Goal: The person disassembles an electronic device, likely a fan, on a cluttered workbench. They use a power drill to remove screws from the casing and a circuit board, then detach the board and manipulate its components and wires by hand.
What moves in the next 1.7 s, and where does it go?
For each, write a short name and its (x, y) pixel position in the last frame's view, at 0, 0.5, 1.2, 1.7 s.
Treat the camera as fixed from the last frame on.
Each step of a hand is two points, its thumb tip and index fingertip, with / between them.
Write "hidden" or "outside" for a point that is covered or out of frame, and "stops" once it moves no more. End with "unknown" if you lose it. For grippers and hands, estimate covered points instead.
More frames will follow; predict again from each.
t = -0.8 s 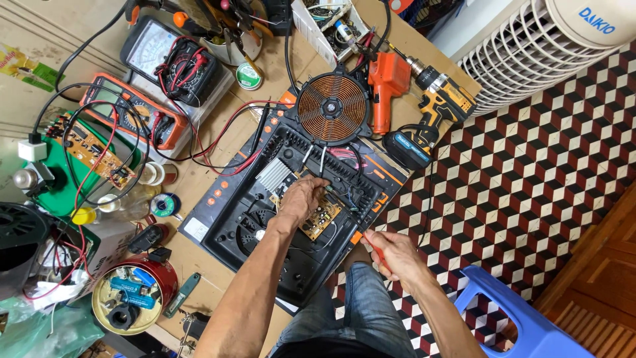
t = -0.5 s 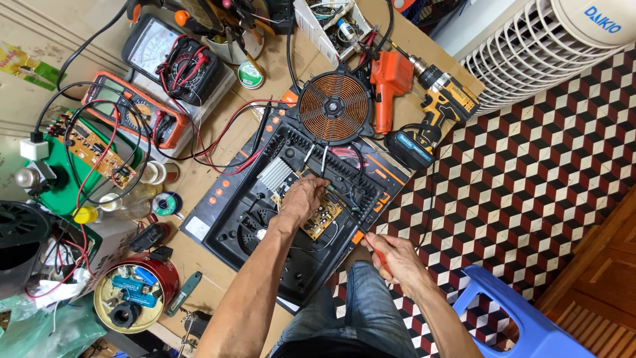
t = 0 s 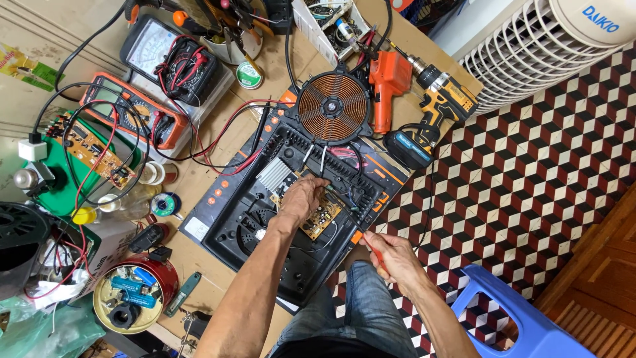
red-handled screwdriver: (368, 242) (365, 240) (337, 245) (346, 252)
right hand: (369, 233)/(360, 245) (366, 238)/(360, 247) (340, 244)/(330, 255) (343, 252)/(341, 253)

